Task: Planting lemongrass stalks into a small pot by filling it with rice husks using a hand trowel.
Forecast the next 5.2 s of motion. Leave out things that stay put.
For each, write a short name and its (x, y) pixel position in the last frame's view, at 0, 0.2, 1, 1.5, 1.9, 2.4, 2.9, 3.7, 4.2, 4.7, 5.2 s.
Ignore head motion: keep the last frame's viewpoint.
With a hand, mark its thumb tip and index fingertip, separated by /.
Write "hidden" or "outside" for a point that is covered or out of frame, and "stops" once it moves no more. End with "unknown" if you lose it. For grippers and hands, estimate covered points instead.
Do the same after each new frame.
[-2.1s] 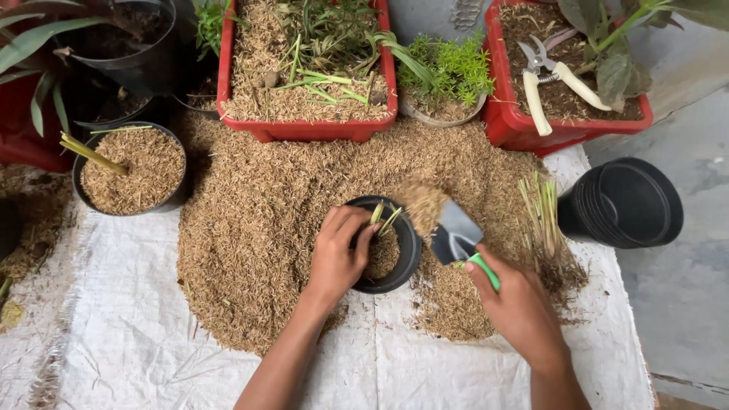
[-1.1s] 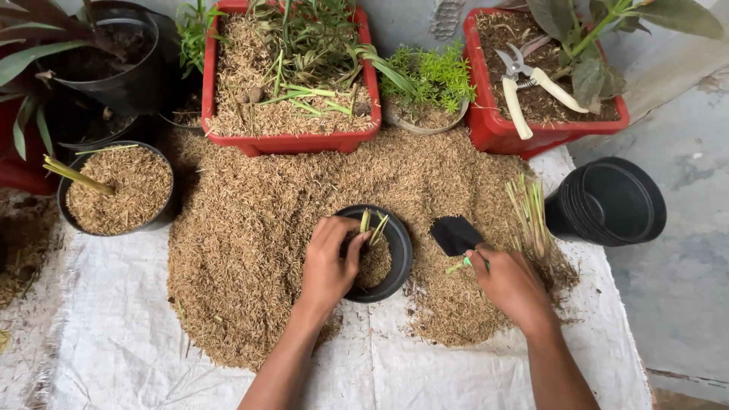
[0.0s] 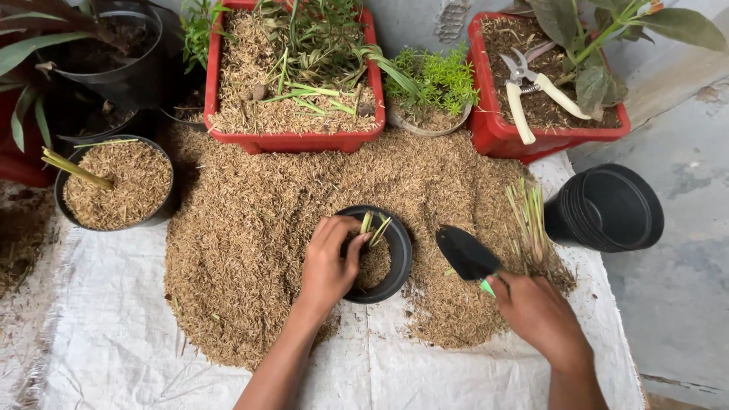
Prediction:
hand trowel with green handle: (476, 265) (462, 245) (471, 258) (438, 250) (451, 251) (469, 283) (451, 255) (472, 207) (419, 213) (419, 219) (409, 252)
right hand: (492, 285)/(492, 299) (466, 269)/(471, 270) (492, 285)/(488, 307) (452, 267)/(452, 284) (468, 272)/(471, 256) (491, 302)/(488, 317) (463, 273)/(465, 280) (462, 223)/(453, 215) (424, 207)/(420, 211) (427, 217)/(425, 221) (415, 251)/(403, 248)

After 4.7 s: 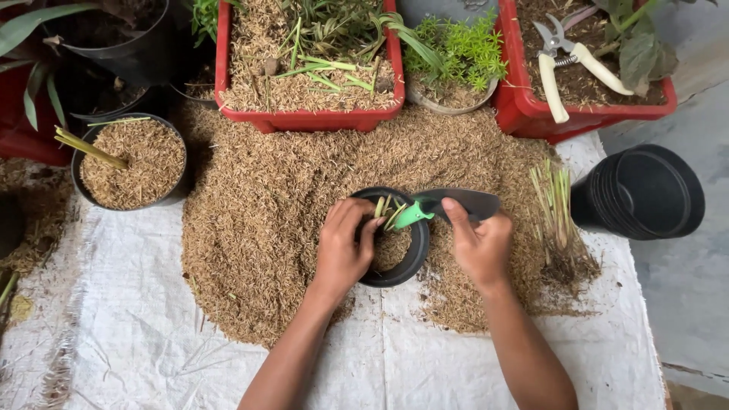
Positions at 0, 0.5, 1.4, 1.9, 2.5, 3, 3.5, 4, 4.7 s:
hand trowel with green handle: (440, 205) (429, 241) (436, 213) (391, 191) (403, 188) (435, 206) (443, 232) (440, 228) (437, 244)
right hand: (448, 203)/(445, 207) (436, 240)/(423, 237) (442, 207)/(431, 221) (395, 192)/(399, 206) (403, 187)/(404, 201) (443, 204)/(435, 208) (460, 237)/(446, 233) (446, 231)/(430, 227) (447, 246)/(430, 242)

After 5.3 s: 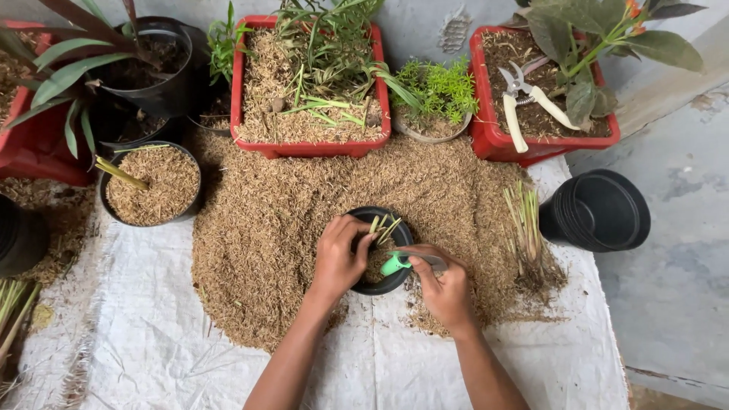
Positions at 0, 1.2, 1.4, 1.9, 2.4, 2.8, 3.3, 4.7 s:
hand trowel with green handle: (408, 260) (399, 264) (403, 260) (397, 264) (404, 257) (414, 227) (444, 234) (460, 249)
small bunch of lemongrass stalks: (382, 229) (382, 227) (381, 227) (382, 227) (380, 227) (381, 228) (382, 228) (397, 240)
left hand: (373, 236)/(371, 232) (373, 235)/(371, 232) (374, 235)/(370, 231) (374, 235)/(370, 231) (374, 236)/(370, 232) (374, 236)/(372, 232) (375, 235)/(371, 232) (330, 237)/(333, 218)
right hand: (414, 256)/(401, 254) (406, 264)/(393, 259) (414, 257)/(399, 253) (404, 262)/(391, 259) (415, 257)/(402, 256) (412, 227)/(407, 227) (418, 232)/(415, 227) (471, 268)/(477, 268)

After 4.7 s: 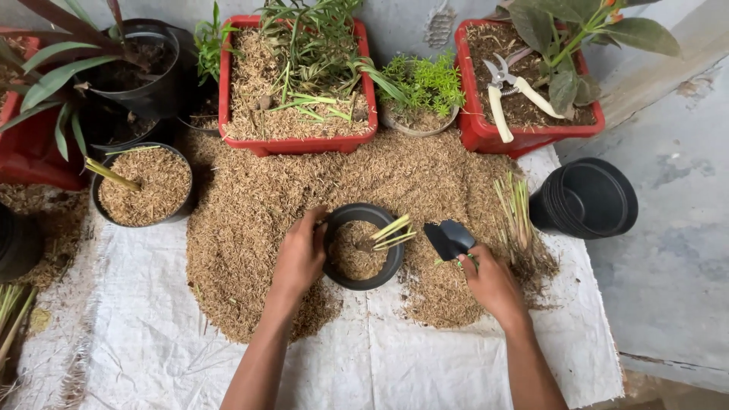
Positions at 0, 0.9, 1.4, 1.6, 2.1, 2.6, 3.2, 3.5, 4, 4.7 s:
hand trowel with green handle: (452, 243) (440, 243) (420, 254) (424, 242) (498, 258) (467, 244) (445, 242) (472, 278) (444, 249) (492, 212)
small bunch of lemongrass stalks: (390, 235) (415, 230) (366, 222) (361, 222) (365, 224) (360, 221) (362, 222) stops
left hand: (323, 232)/(326, 214) (415, 243)/(415, 225) (373, 236)/(374, 227) (369, 233)/(367, 225) (369, 237)/(371, 230) (371, 231)/(364, 227) (368, 234)/(368, 225) (369, 235)/(369, 225) (371, 234)/(367, 228) (370, 236)/(365, 232)
right hand: (463, 261)/(469, 261) (445, 262)/(448, 255) (432, 278)/(438, 261) (442, 272)/(446, 257) (517, 274)/(519, 267) (475, 261)/(475, 260) (463, 275)/(464, 260) (491, 289)/(496, 315) (456, 262)/(455, 267) (497, 242)/(506, 230)

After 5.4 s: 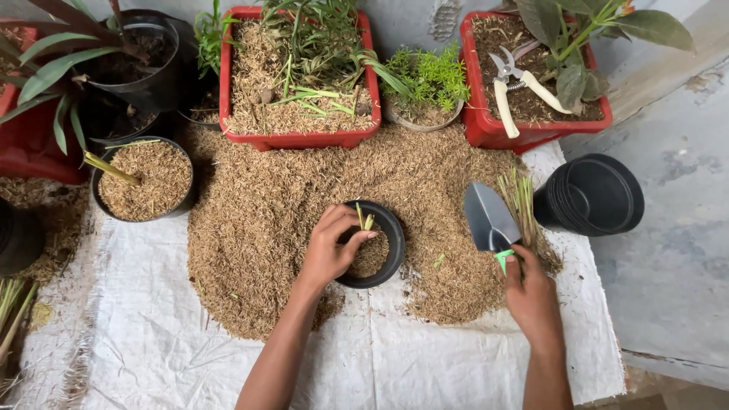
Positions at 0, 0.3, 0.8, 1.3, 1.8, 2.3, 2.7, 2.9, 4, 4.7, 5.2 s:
hand trowel with green handle: (494, 228) (480, 288) (438, 274) (466, 220) (435, 288) (434, 246) (425, 239) (434, 233) (437, 248) (419, 202) (423, 192)
right hand: (511, 259)/(510, 248) (504, 309)/(501, 300) (454, 288)/(464, 308) (477, 239)/(472, 245) (457, 301)/(454, 299) (444, 261)/(446, 262) (443, 267)/(448, 242) (456, 269)/(461, 249) (455, 269)/(456, 259) (429, 231)/(420, 220) (423, 200)/(410, 205)

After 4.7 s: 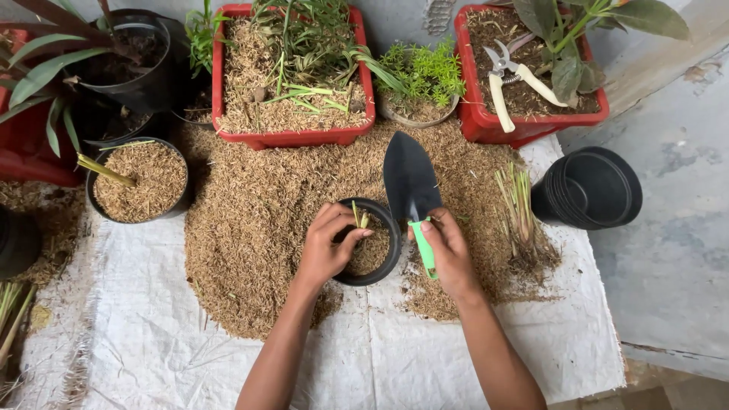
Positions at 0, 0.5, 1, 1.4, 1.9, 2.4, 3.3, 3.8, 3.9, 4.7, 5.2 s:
hand trowel with green handle: (415, 198) (419, 188) (409, 225) (405, 241) (418, 224) (386, 197) (386, 270) (436, 232) (439, 198) (359, 178) (354, 181)
right hand: (425, 227)/(416, 216) (418, 196)/(406, 202) (414, 231)/(409, 234) (411, 244)/(403, 248) (425, 228)/(415, 229) (389, 203)/(397, 229) (395, 266)/(377, 263) (430, 236)/(420, 236) (438, 214)/(426, 215) (358, 189)/(384, 215) (358, 193)/(369, 218)

